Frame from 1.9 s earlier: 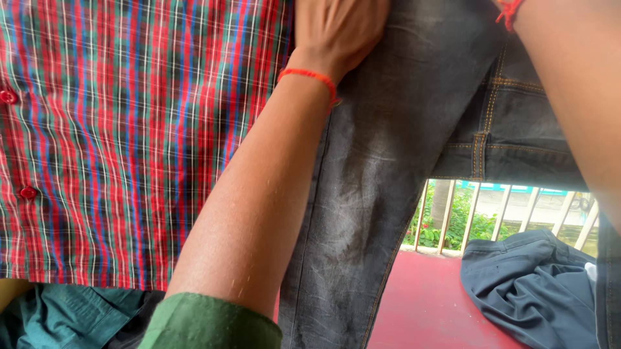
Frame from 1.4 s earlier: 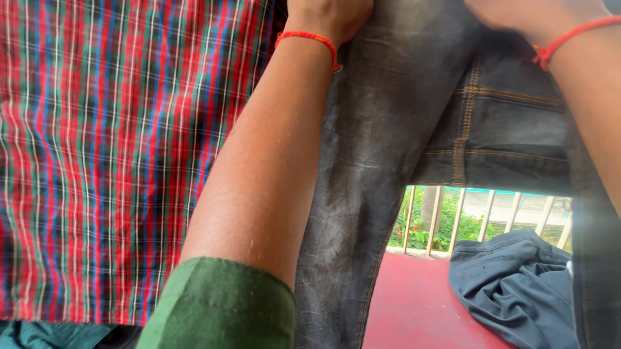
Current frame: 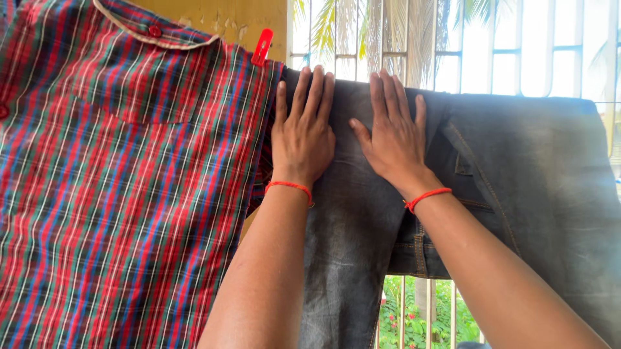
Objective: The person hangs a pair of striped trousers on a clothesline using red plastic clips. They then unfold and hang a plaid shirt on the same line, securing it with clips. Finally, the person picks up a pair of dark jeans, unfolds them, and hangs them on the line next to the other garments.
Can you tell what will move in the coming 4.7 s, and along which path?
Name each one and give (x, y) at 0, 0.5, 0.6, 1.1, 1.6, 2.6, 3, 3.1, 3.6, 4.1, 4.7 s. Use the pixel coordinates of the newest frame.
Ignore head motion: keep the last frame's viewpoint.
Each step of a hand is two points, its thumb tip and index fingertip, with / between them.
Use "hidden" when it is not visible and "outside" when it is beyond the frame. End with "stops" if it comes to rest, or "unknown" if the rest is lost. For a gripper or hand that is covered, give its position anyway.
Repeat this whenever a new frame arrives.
dark grey jeans: (403, 218) (414, 221) (416, 223) (427, 229) (428, 222) (434, 231) (448, 228) (453, 229) (444, 238) (439, 238) (443, 245)
left hand: (325, 125)/(327, 73) (326, 127)/(331, 73) (327, 129)/(332, 73) (414, 102)/(396, 69) (461, 110)/(428, 88) (452, 129)/(453, 92) (496, 160)/(486, 102) (487, 156)/(485, 100) (486, 135)/(493, 85) (482, 116)/(466, 102) (469, 123)/(466, 116)
right hand: (352, 124)/(376, 75) (407, 124)/(431, 96) (406, 125)/(431, 97) (417, 134)/(436, 99) (453, 137)/(476, 85) (509, 129)/(524, 93) (520, 143)/(550, 98) (519, 142)/(546, 98) (500, 127)/(510, 100) (502, 131)/(510, 108) (500, 129)/(496, 118)

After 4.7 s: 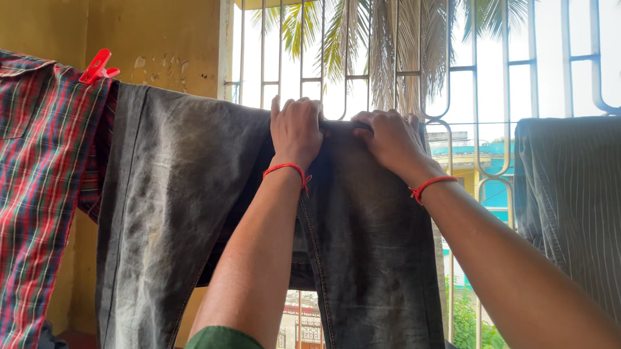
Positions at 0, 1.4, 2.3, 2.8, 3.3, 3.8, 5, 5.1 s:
dark grey jeans: (301, 242) (294, 246) (299, 248) (301, 246) (311, 238) (301, 239) (251, 222) (251, 222)
left hand: (324, 129)/(318, 122) (341, 130)/(331, 126) (332, 135)/(328, 126) (333, 134)/(327, 126) (355, 127)/(334, 99) (331, 146)/(308, 101) (238, 140)/(227, 100) (233, 137)/(228, 107)
right hand: (354, 133)/(355, 122) (344, 137)/(346, 126) (369, 138)/(385, 131) (371, 138)/(383, 132) (384, 137)/(395, 103) (407, 155)/(432, 114) (241, 137)/(233, 98) (244, 138)/(235, 98)

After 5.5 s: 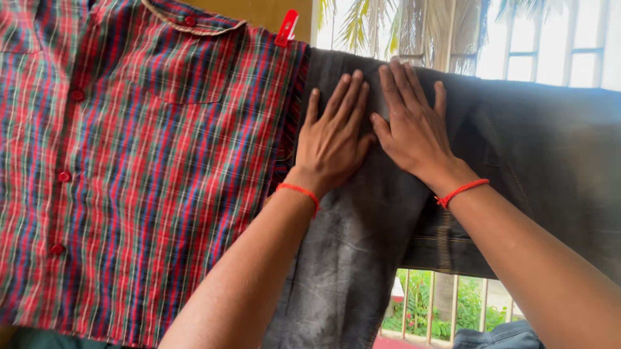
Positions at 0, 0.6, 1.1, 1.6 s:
dark grey jeans: (417, 208) (390, 202) (360, 231) (347, 271)
left hand: (373, 135)/(363, 83) (332, 249)/(317, 192) (289, 330)/(280, 267) outside
right hand: (375, 117)/(387, 67) (332, 225)/(331, 184) (301, 308)/(293, 262) outside

